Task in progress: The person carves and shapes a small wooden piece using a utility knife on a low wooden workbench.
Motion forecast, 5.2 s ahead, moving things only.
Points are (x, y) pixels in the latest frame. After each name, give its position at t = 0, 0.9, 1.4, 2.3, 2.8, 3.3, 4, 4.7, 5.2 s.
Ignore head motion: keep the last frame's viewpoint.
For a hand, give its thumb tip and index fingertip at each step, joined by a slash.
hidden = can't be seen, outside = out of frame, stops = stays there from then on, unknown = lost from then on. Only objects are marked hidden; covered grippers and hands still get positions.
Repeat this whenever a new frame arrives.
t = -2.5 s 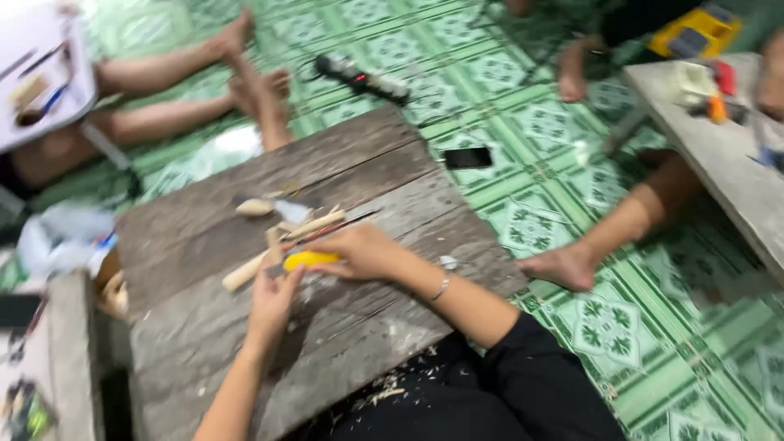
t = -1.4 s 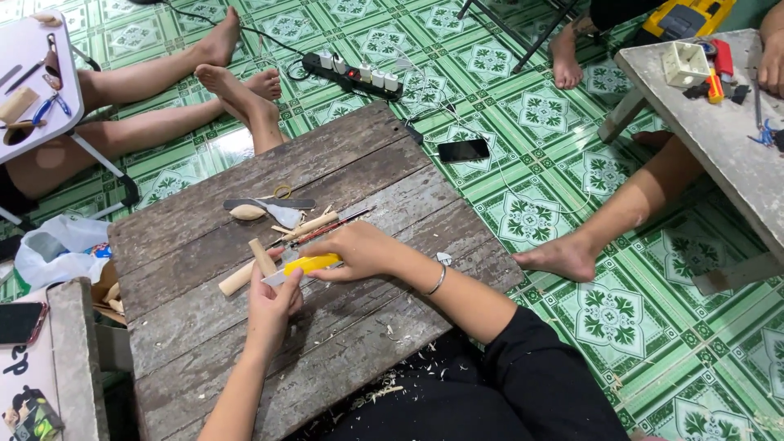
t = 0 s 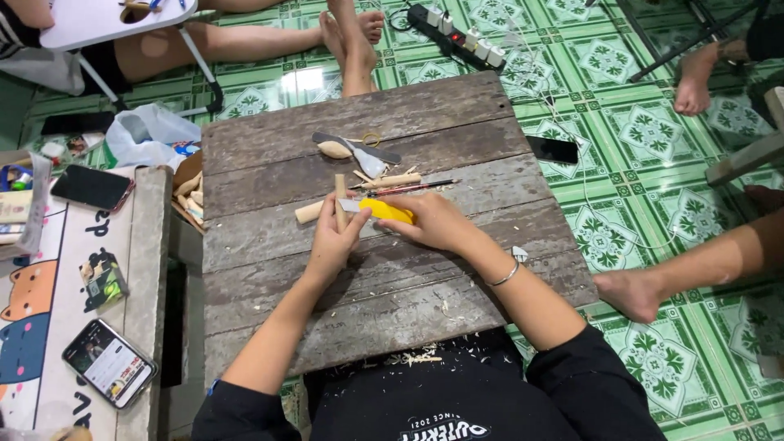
yellow utility knife: (383, 211) (384, 215) (383, 216) (392, 195) (386, 215) (390, 209) (381, 211) stops
small whittled wooden stick: (341, 198) (345, 197) (346, 199) (356, 201) (351, 205) (354, 200) (345, 216) (338, 213) (345, 215)
left hand: (369, 211)/(358, 194) (373, 214)/(361, 187) (377, 223)/(362, 183) (368, 219)/(368, 184) (364, 223)/(370, 203) (371, 213)/(373, 195) (367, 218)/(358, 201) (359, 206)/(349, 225) (363, 214)/(349, 231)
right hand: (384, 226)/(379, 203) (386, 228)/(380, 203) (383, 231)/(378, 206) (394, 209)/(389, 185) (391, 228)/(383, 207) (389, 221)/(383, 196) (385, 223)/(376, 201) stops

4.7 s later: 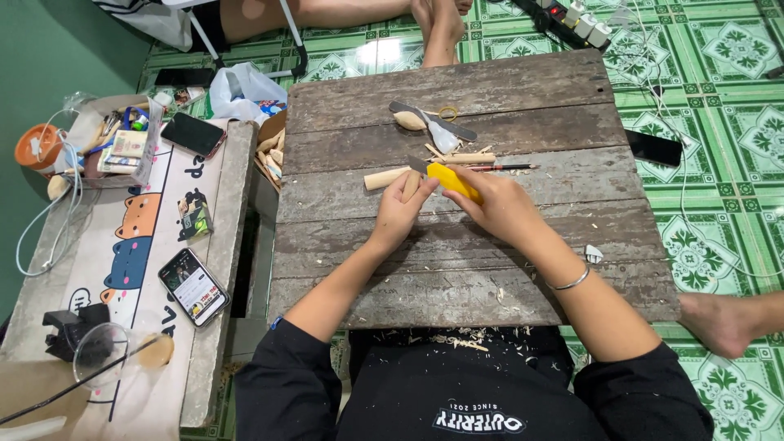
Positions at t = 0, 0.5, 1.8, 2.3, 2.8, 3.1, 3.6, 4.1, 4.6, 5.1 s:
left hand: (434, 178)/(421, 196) (436, 187)/(419, 203) (441, 189)/(433, 183) (416, 179)/(434, 178) (444, 190)/(432, 188) (445, 194)/(428, 188) (441, 184)/(427, 197) (443, 179)/(425, 187) (448, 189)/(429, 182) (441, 191)/(432, 176)
right hand: (453, 196)/(451, 171) (455, 200)/(453, 176) (454, 201)/(450, 174) (451, 198)/(450, 177) stops

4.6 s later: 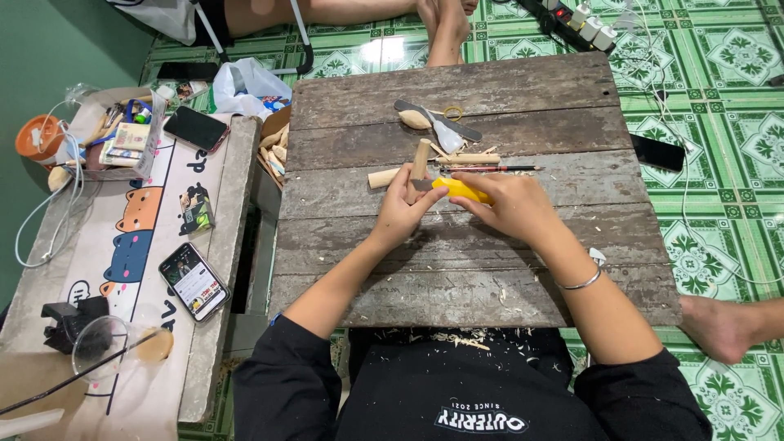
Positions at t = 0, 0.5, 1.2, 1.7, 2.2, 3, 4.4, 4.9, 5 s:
left hand: (452, 189)/(433, 181) (446, 191)/(436, 175) (451, 196)/(441, 175) (443, 181)/(440, 179) (448, 190)/(434, 185) (450, 194)/(442, 180) (446, 189)/(434, 174) (448, 186)/(433, 182) (436, 183)/(426, 187)
right hand: (457, 203)/(454, 180) (458, 203)/(454, 180) (457, 205)/(453, 182) (459, 199)/(456, 176) (458, 205)/(453, 183) (463, 204)/(446, 195) (460, 198)/(443, 196) (461, 194)/(444, 190) (457, 191)/(437, 188)

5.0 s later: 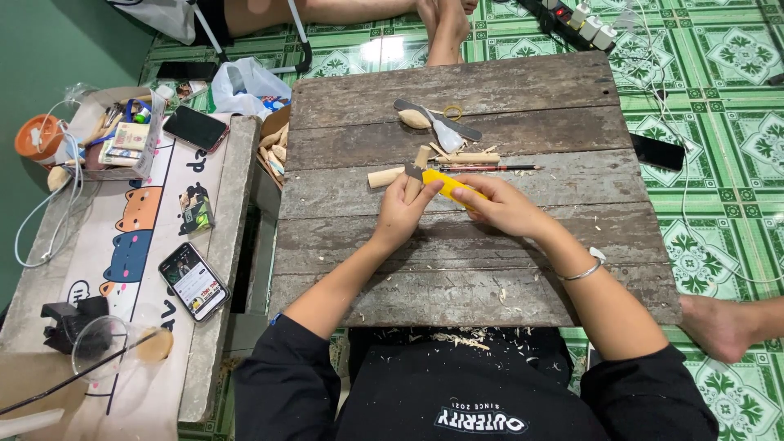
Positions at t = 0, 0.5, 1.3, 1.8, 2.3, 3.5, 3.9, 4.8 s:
yellow utility knife: (450, 187) (449, 197) (451, 193) (476, 167) (452, 197) (451, 204) stops
left hand: (435, 182)/(425, 187) (440, 189)/(430, 166) (448, 186)/(428, 187) (411, 173)/(424, 167) (444, 199)/(433, 175) (447, 193)/(432, 194) (454, 197)/(436, 197) (448, 186)/(432, 192)
right hand: (455, 191)/(436, 187) (455, 198)/(439, 200) (456, 194)/(440, 197) (480, 170)/(466, 168) (452, 205)/(450, 194) (449, 212)/(447, 203) (450, 215)/(445, 205) (450, 203)/(438, 194)

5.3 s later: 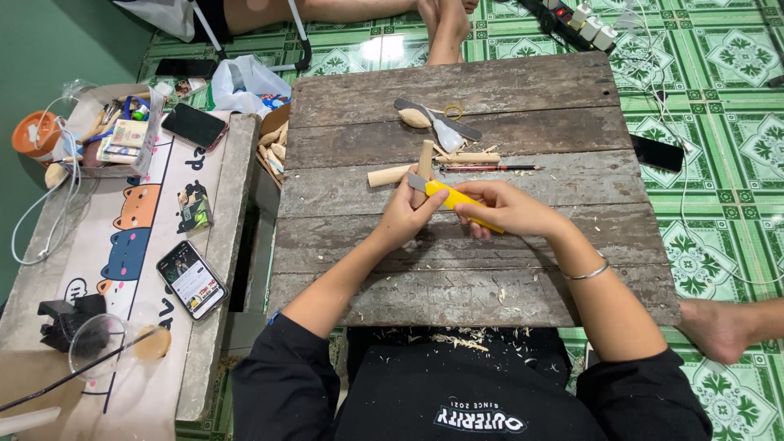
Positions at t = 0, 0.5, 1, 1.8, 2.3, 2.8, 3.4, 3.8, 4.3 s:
yellow utility knife: (453, 200) (455, 196) (449, 187) (449, 191) (455, 192) (460, 176) (450, 194) (453, 193) (454, 189)
left hand: (445, 191)/(432, 185) (449, 192)/(433, 185) (440, 183)/(426, 192) (440, 186)/(427, 168) (449, 192)/(445, 194) (418, 173)/(436, 165) (437, 194)/(431, 177) (445, 194)/(438, 192) (443, 186)/(439, 193)
right hand: (458, 208)/(439, 195) (461, 201)/(448, 206) (458, 192)/(439, 190) (454, 196)/(440, 196) (457, 197)/(468, 218) (468, 177)/(451, 171) (447, 204)/(447, 189) (451, 200)/(453, 184) (449, 197)/(452, 177)

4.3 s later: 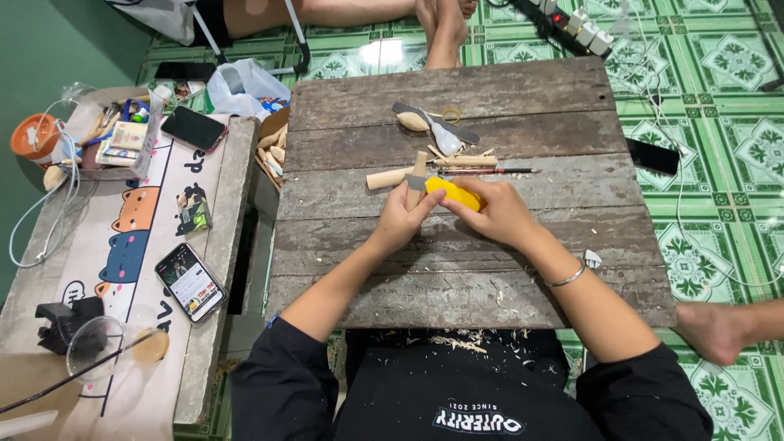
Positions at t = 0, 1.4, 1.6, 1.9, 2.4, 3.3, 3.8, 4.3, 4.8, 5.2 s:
yellow utility knife: (452, 194) (470, 170) (468, 172) (465, 187) (460, 193) (453, 190) (456, 191) (469, 173) (459, 182) (451, 203)
small whittled wooden stick: (416, 179) (408, 171) (414, 177) (406, 166) (420, 174) (418, 177) (417, 184) (410, 180) (417, 181) (422, 179)
left hand: (441, 191)/(436, 198) (409, 170)/(425, 165) (410, 177)/(428, 174) (403, 166)/(422, 161) (427, 185)/(434, 189) (448, 183)/(423, 201) (450, 186)/(425, 197) (413, 176)/(421, 182) (405, 168)/(436, 183) (444, 199)/(436, 193)
right hand: (447, 202)/(450, 182) (466, 181)/(472, 159) (465, 184)/(470, 163) (459, 196)/(461, 174) (456, 206)/(456, 182) (449, 204)/(450, 180) (455, 203)/(453, 177) (460, 188)/(466, 160) (457, 193)/(459, 171) (452, 213)/(451, 195)

